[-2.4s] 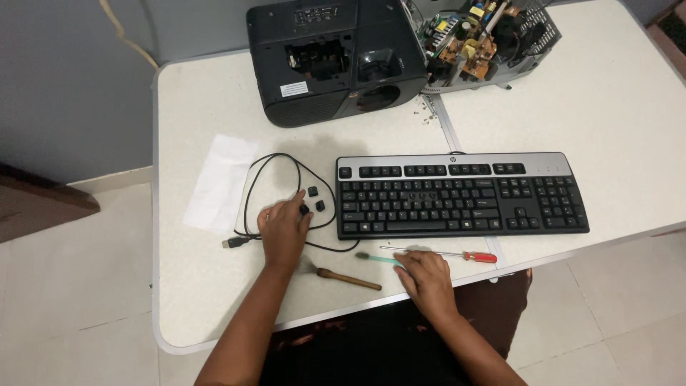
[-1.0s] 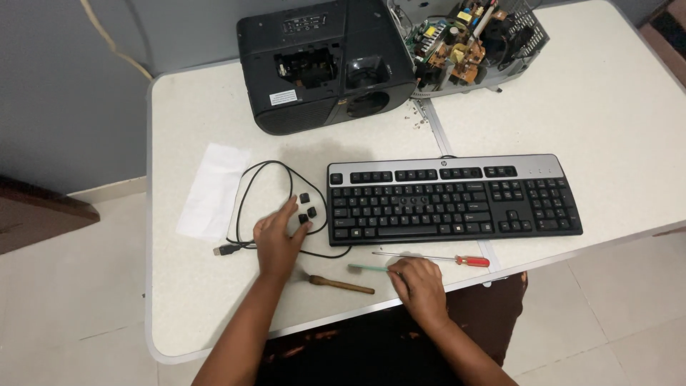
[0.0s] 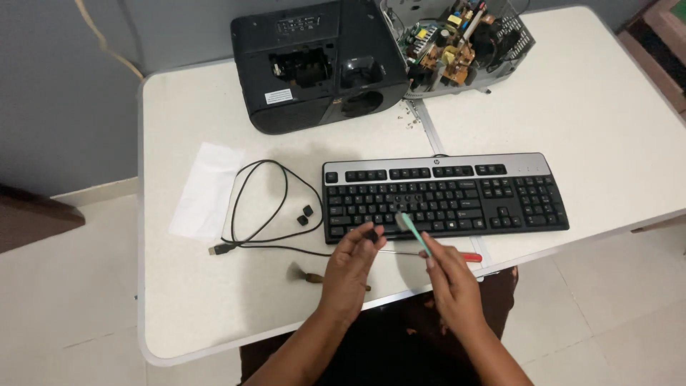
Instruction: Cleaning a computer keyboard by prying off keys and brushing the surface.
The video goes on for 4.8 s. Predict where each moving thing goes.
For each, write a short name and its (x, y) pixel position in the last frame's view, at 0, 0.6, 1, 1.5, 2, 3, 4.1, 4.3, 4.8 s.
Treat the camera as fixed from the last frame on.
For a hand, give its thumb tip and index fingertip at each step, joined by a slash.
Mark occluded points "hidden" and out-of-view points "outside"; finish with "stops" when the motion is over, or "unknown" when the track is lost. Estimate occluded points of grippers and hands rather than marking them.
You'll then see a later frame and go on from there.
mint green toothbrush: (420, 240) (431, 261) (417, 268) (417, 269) (420, 267) (419, 267) (425, 269) (418, 272) (416, 274)
black keycap: (371, 235) (392, 252) stops
left hand: (370, 243)/(371, 227) (392, 260)/(394, 242) (388, 255)/(393, 240) (386, 251)/(393, 247) (398, 263)/(396, 245) (394, 262)/(385, 237) (394, 262)/(388, 234) (392, 259)/(392, 240) (389, 257)/(390, 245)
right hand: (430, 262)/(425, 234) (444, 285)/(433, 261) (429, 290)/(419, 267) (433, 287)/(420, 268) (441, 286)/(424, 268) (437, 285)/(423, 267) (438, 286)/(430, 270) (433, 287)/(422, 272) (428, 290)/(417, 272)

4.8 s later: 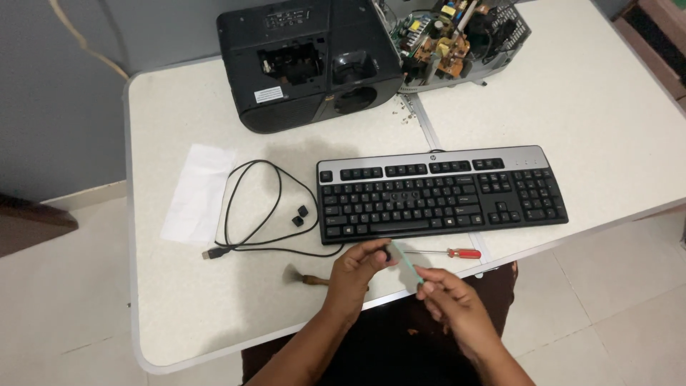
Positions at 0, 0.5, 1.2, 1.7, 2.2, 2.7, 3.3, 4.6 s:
mint green toothbrush: (414, 271) (414, 270) (395, 266) stops
black keycap: (385, 251) (377, 254) (380, 258) (392, 258) (405, 201) (393, 192) stops
left hand: (386, 254)/(387, 242) (383, 252)/(377, 247) (396, 266)/(386, 259) (385, 253)/(392, 254) (320, 254)/(321, 241) (299, 265)/(301, 251) (300, 263)/(303, 251) (304, 233)/(297, 217)
right hand: (426, 287)/(414, 268) (419, 279)/(410, 262) (389, 276)/(385, 251) (396, 265)/(395, 248) (406, 210)/(406, 194) (398, 197)/(396, 187) (404, 196)/(400, 188) (416, 250)/(403, 230)

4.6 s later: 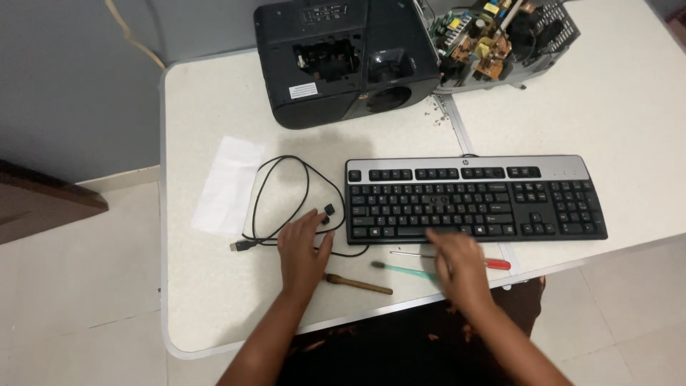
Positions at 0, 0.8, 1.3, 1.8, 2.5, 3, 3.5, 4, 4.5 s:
mint green toothbrush: (416, 272) (424, 271) (435, 263) (439, 265) (436, 264) (445, 262) (454, 258) (456, 256) (449, 260)
black keycap: (329, 209) (364, 227) (391, 247) (409, 243) stops
left hand: (330, 233)/(324, 216) (364, 236)/(362, 217) (393, 257)/(392, 239) (406, 249)/(410, 233) (406, 240)/(413, 231) (411, 246)/(415, 233) (414, 254)/(415, 235) (412, 253)/(411, 229) (409, 250)/(409, 232)
right hand: (442, 256)/(430, 235) (426, 276)/(429, 269) (443, 272)/(436, 262) (456, 280)/(445, 269) (449, 276)/(438, 264) (459, 274)/(448, 262) (467, 271)/(456, 257) (470, 271)/(461, 258) (463, 274)/(453, 267)

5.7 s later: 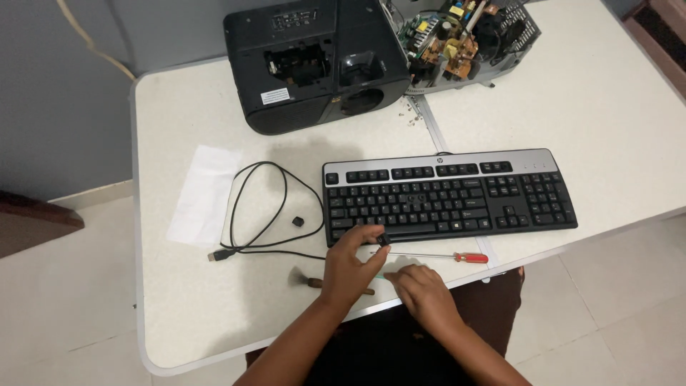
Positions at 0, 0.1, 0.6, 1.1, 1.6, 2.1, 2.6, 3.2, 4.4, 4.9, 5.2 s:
black keycap: (383, 239) (384, 241) (392, 261) (403, 249) (412, 194) (413, 194) (413, 194) (412, 194) (414, 193) (411, 193) (411, 198)
left hand: (385, 249)/(383, 230) (387, 250)/(383, 227) (390, 271)/(395, 235) (388, 267)/(386, 242) (363, 277)/(370, 269) (359, 276)/(368, 269) (360, 277)/(368, 269) (359, 277)/(368, 269) (359, 276)/(368, 270) (365, 275)/(368, 266) (360, 277)/(367, 269)
right hand: (396, 286)/(386, 275) (393, 283)/(383, 272) (398, 270)/(394, 253) (405, 262)/(406, 247) (414, 200)/(413, 188) (415, 200)/(414, 188) (417, 198)/(415, 188) (416, 200)/(413, 191) (420, 191)/(419, 186) (414, 195)/(415, 197) (439, 195)/(419, 187)

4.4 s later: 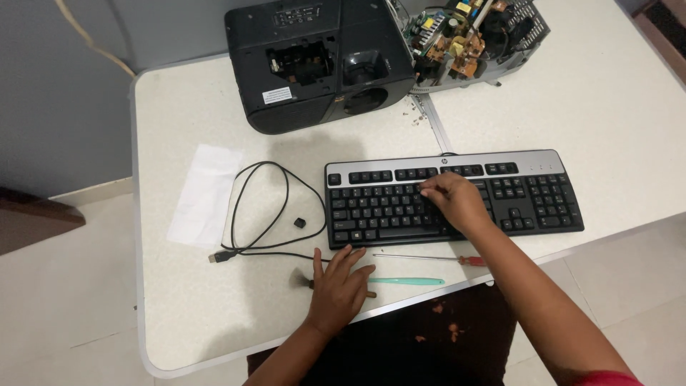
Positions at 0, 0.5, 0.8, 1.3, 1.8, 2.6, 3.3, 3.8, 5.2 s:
mint green toothbrush: (400, 280) (400, 280) (400, 280) (400, 280) (388, 281) (404, 270) (411, 260) (410, 266) (415, 264)
black keycap: (299, 223) (299, 223) (299, 223) (300, 223) (302, 223) (368, 252) (378, 237) (378, 242) (385, 246)
left hand: (362, 278)/(371, 272) (368, 277)/(371, 268) (362, 279)/(370, 271) (315, 236)/(313, 217) (306, 229)/(302, 207) (373, 261)/(369, 235) (372, 246)/(373, 229) (374, 245)/(372, 237) (384, 254)/(382, 241)
right hand: (424, 192)/(423, 187) (417, 196)/(419, 198) (443, 197)/(423, 188) (414, 274)/(400, 265) (394, 287)/(390, 273) (414, 278)/(408, 268) (423, 272)/(415, 255) (421, 278)/(412, 262) (428, 278)/(417, 263)

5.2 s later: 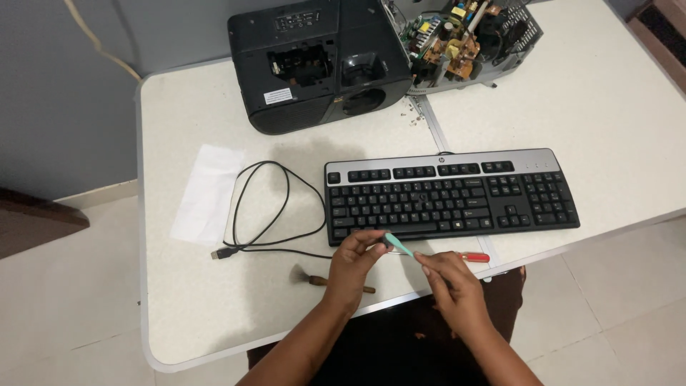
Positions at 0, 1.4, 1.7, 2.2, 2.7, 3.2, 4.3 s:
mint green toothbrush: (414, 255) (418, 255) (413, 256) (414, 255) (416, 256) (380, 275) (403, 270)
black keycap: (385, 239) (381, 238) (379, 235) (378, 235) (379, 239) (379, 242) (440, 209)
left hand: (384, 247)/(382, 235) (382, 245)/(375, 223) (381, 243)/(374, 222) (383, 246)/(375, 226) (383, 250)/(374, 222) (386, 250)/(380, 230) (401, 279)/(409, 264)
right hand: (427, 270)/(417, 255) (430, 270)/(420, 254) (423, 270)/(415, 256) (424, 268)/(414, 253) (428, 271)/(418, 254) (383, 286)/(375, 274) (440, 216)/(445, 205)

